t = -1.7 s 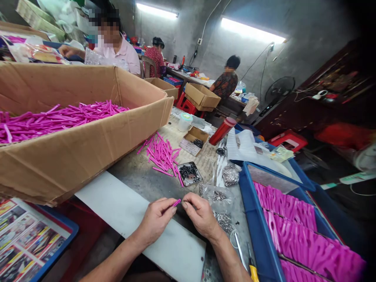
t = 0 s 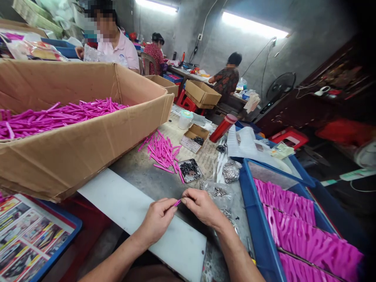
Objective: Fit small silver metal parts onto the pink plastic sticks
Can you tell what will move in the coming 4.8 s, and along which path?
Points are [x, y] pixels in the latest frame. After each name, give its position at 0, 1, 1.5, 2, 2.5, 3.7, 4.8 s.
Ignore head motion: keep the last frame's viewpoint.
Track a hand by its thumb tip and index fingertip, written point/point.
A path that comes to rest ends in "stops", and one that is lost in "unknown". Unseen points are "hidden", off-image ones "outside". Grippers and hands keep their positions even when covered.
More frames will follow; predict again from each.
pink plastic stick: [177, 203] [176, 200] [176, 200] [176, 200] [176, 201] [176, 201] [189, 206]
left hand: [177, 207]/[182, 212] [177, 205]/[180, 200] [177, 204]/[180, 200] [176, 205]/[180, 201] [176, 205]/[180, 201] [175, 206]/[180, 199] [184, 213]/[192, 204]
right hand: [184, 199]/[183, 204] [219, 192]/[215, 195] [219, 191]/[215, 194] [207, 210]/[203, 213] [204, 213]/[200, 214] [200, 213]/[197, 214] [193, 205]/[191, 208]

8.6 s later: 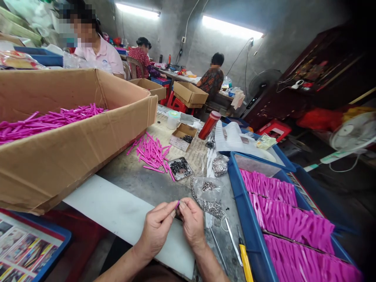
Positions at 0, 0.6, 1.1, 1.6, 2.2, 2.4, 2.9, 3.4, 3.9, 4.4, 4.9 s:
right hand: [181, 202]/[179, 211] [183, 202]/[179, 211] [182, 202]/[178, 211] [181, 203]/[178, 210] [180, 204]/[179, 206] [184, 201]/[178, 206] [183, 201]/[179, 206] [180, 203]/[179, 206] [180, 203]/[178, 207] [203, 188]/[200, 188] [208, 183]/[205, 188]

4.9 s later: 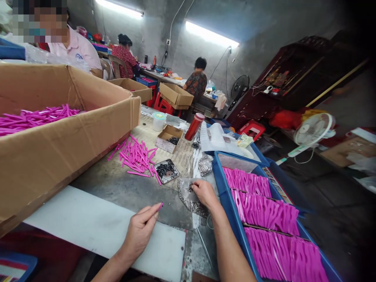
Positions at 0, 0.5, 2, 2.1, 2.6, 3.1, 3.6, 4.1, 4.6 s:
pink plastic stick: [161, 205] [161, 205] [160, 205] [160, 205] [160, 205] [162, 208] [169, 212] stops
left hand: [157, 213]/[163, 204] [157, 213]/[163, 204] [157, 213]/[163, 204] [157, 213]/[164, 204] [157, 214]/[164, 205] [158, 216]/[165, 206] [165, 221]/[174, 211] [165, 220]/[174, 210] [164, 219]/[172, 208]
right hand: [194, 185]/[191, 189] [194, 186]/[191, 188] [182, 214]/[179, 215] [182, 213]/[178, 214] [181, 212]/[178, 213] [178, 211]/[176, 214] [175, 213]/[174, 216] [173, 212]/[172, 214] [171, 211]/[169, 212]

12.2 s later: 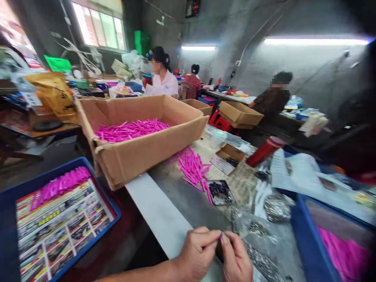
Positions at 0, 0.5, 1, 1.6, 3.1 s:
left hand: [217, 239]/[228, 246] [218, 238]/[227, 234] stops

